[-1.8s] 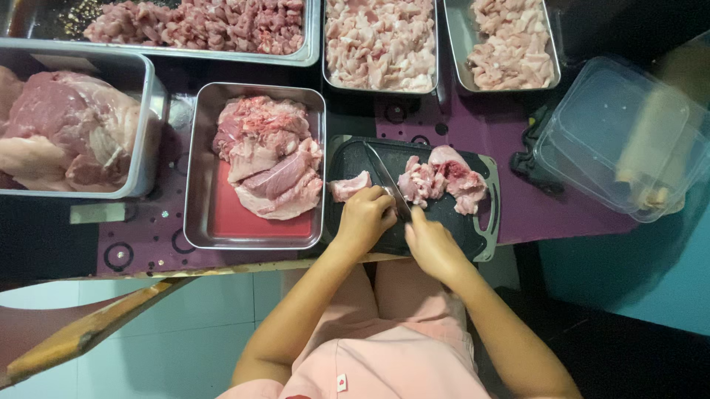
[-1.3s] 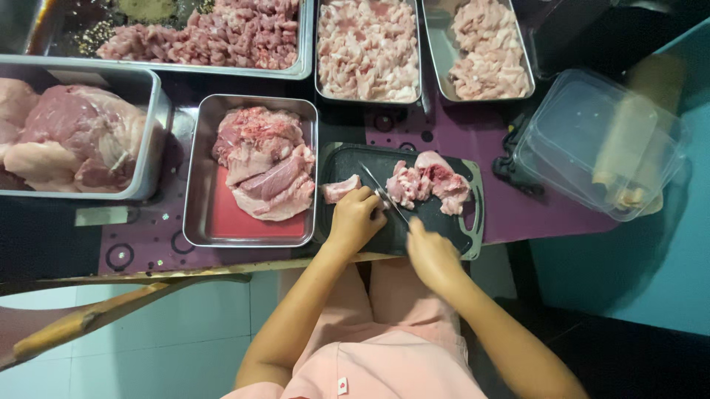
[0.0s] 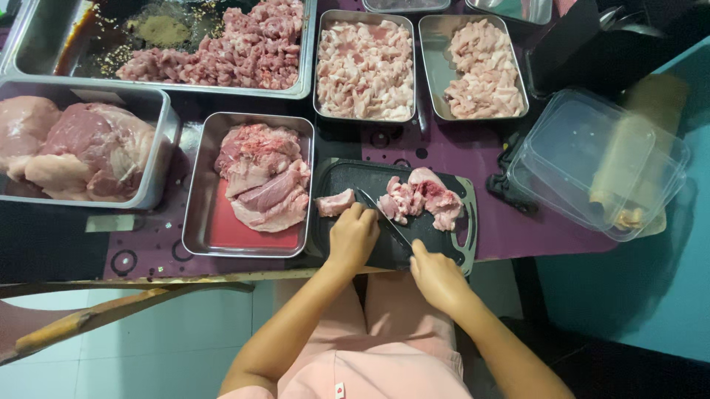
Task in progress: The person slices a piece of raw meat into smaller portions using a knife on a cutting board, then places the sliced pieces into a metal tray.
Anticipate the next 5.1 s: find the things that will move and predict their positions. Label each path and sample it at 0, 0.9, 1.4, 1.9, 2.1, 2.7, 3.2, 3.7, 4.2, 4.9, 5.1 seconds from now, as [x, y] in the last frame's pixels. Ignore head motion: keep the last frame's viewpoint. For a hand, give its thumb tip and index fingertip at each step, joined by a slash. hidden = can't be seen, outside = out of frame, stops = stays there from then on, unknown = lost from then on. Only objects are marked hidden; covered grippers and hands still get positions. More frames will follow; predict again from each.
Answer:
kitchen knife with black handle: [397, 231] [387, 243] [411, 263] [432, 254] [391, 227] [440, 216] [427, 235] [410, 225] [268, 81] [279, 55] [313, 71]
small scrap of raw meat: hidden [371, 223] [378, 236] [377, 222] [377, 222] [391, 219] hidden hidden hidden hidden hidden
bunch of sliced raw meat pieces: [399, 199] [399, 199] [399, 199] [399, 199] [399, 199] [399, 199] [396, 208] [384, 184] [228, 48] hidden hidden
left hand: [375, 219]/[374, 218] [368, 241]/[366, 233] [367, 241]/[365, 241] [371, 227]/[373, 213] [375, 234]/[372, 231] [392, 218]/[390, 198] [413, 232]/[395, 191] [395, 176]/[380, 171] [236, 36]/[219, 38] [233, 45]/[225, 38] [288, 66]/[286, 59]
right hand: [413, 258]/[420, 252] [410, 271]/[414, 261] [444, 292]/[440, 280] [451, 285]/[459, 279] [408, 252]/[412, 244] [443, 242]/[451, 235] [430, 252]/[429, 242] [406, 237]/[408, 213] [265, 94]/[272, 97] [283, 72]/[290, 75] [316, 88]/[317, 92]

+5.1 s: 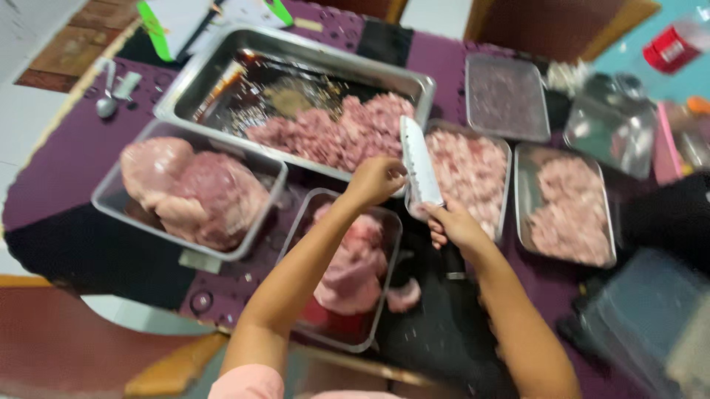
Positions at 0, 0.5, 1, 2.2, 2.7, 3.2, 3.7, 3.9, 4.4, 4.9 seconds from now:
kitchen knife with black handle: [428, 191] [465, 328] [505, 370] [464, 363] [498, 365] [494, 370] [502, 369] [490, 377] [474, 358] [457, 323]
pale fatty strip of raw meat: [404, 296] [423, 310] [443, 326] [447, 333] [447, 324] [447, 328] [460, 341] [461, 337] [454, 331] [453, 327]
left hand: [406, 180]/[405, 172] [410, 287]/[407, 281] [453, 339]/[438, 316] [445, 344]/[440, 331] [443, 334]/[439, 313] [434, 335]/[429, 312] [460, 346]/[468, 338] [450, 350]/[464, 345] [445, 344]/[461, 337] [443, 342]/[458, 334]
right hand: [427, 207]/[425, 209] [464, 351]/[463, 344] [504, 398]/[509, 384] outside/[478, 393] [495, 396]/[501, 384] outside/[502, 388] outside/[506, 388] outside/[501, 398] [476, 392]/[489, 393] [467, 353]/[472, 348]

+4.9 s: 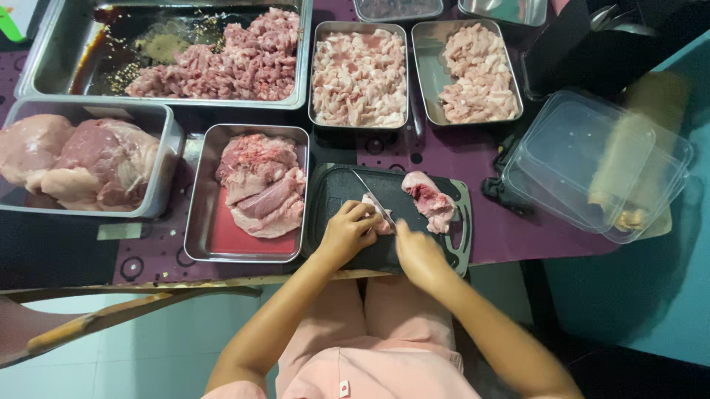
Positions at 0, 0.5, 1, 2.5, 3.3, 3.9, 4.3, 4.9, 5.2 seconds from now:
kitchen knife with black handle: [386, 214] [385, 212] [395, 221] [398, 231] [379, 208] [391, 221] [392, 184] [373, 199] [385, 188]
right hand: [400, 237]/[405, 232] [401, 230]/[404, 223] [410, 248]/[415, 238] [407, 261]/[416, 254] [394, 229]/[398, 216] [405, 247]/[410, 239] [399, 213]/[404, 203] [388, 225]/[391, 215] [394, 210]/[401, 202]

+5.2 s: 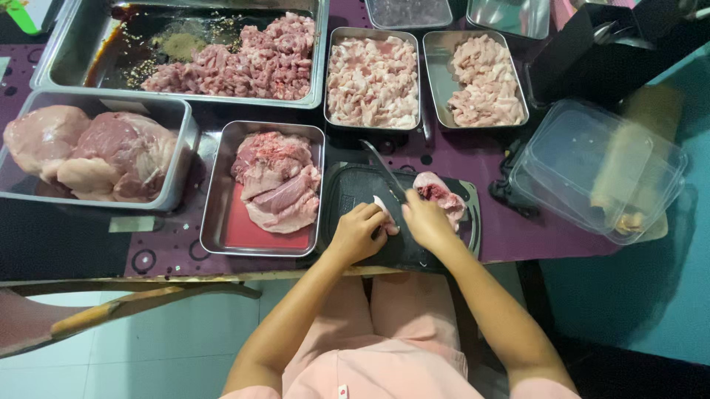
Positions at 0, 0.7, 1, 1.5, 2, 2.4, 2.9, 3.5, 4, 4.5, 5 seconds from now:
kitchen knife with black handle: [396, 185] [404, 225] [394, 208] [393, 208] [395, 211] [406, 223] [382, 199] [385, 202] [427, 249] [411, 233] [407, 234]
left hand: [384, 231]/[387, 220] [384, 229]/[388, 217] [386, 229]/[388, 216] [386, 228]/[387, 216] [380, 215]/[384, 202] [385, 220]/[388, 204] [383, 220]/[382, 208] [381, 221]/[377, 213] [366, 225]/[368, 218] [388, 236]/[389, 225] [378, 242]/[369, 239]
right hand: [404, 207]/[411, 199] [412, 251]/[423, 248] [402, 232]/[406, 224] [399, 232]/[407, 223] [401, 234]/[408, 230] [414, 246]/[424, 241] [394, 220]/[400, 211] [402, 234]/[406, 224] [449, 281]/[457, 275] [428, 257]/[433, 251] [423, 255]/[429, 249]

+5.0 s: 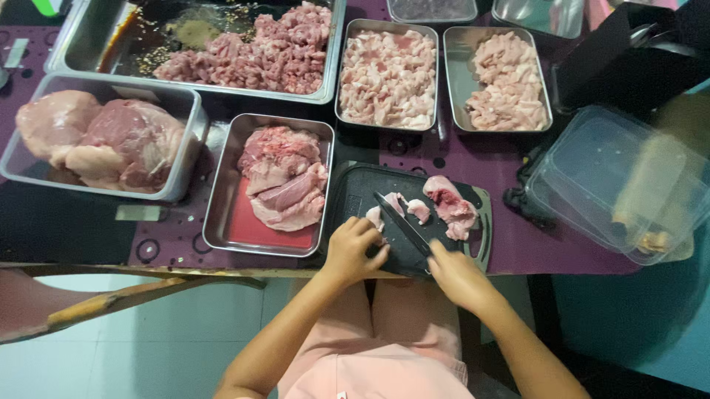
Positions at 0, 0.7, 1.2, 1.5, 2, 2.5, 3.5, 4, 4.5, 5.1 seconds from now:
kitchen knife with black handle: [415, 237] [437, 236] [424, 229] [412, 214] [429, 250] [445, 242] [438, 240] [425, 235] [394, 208] [441, 266]
pale fatty strip of raw meat: [383, 214] [399, 207] [402, 211] [401, 212] [402, 212] [407, 209] [391, 221] [398, 213] [398, 216] [396, 219]
left hand: [384, 245]/[376, 241] [389, 215]/[392, 209] [391, 217]/[398, 204] [392, 217]/[397, 203] [390, 214]/[394, 204] [390, 208]/[383, 196] [399, 217]/[390, 211] [381, 210]/[379, 202] [388, 220]/[388, 209] [383, 222]/[383, 218]
right hand: [431, 260]/[438, 253] [444, 264]/[454, 261] [430, 252]/[441, 253] [418, 238]/[426, 233] [446, 283]/[455, 276] [455, 273]/[464, 268] [444, 263]/[451, 256] [433, 259]/[440, 253] [405, 233]/[411, 221] [462, 301]/[470, 293]

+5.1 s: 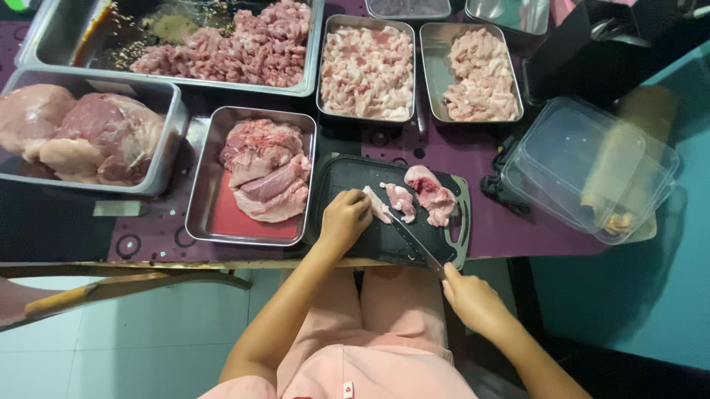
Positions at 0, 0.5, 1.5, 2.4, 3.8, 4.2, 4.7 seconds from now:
kitchen knife with black handle: [425, 253] [405, 229] [409, 241] [385, 222] [423, 231] [408, 221] [278, 86]
pale fatty strip of raw meat: [380, 206] [382, 206] [388, 209] [387, 204] [383, 203] [376, 186] [239, 58]
left hand: [368, 209]/[368, 205] [372, 206]/[366, 201] [377, 217]/[373, 212] [364, 207]/[360, 209] [377, 226]/[367, 184] [388, 202]/[374, 174] [259, 75]/[241, 53]
right hand: [445, 285]/[452, 277] [420, 248]/[428, 242] [425, 264]/[432, 256] [399, 242]/[404, 235] [421, 250]/[425, 250] [409, 238]/[409, 229] [284, 101]/[280, 99]

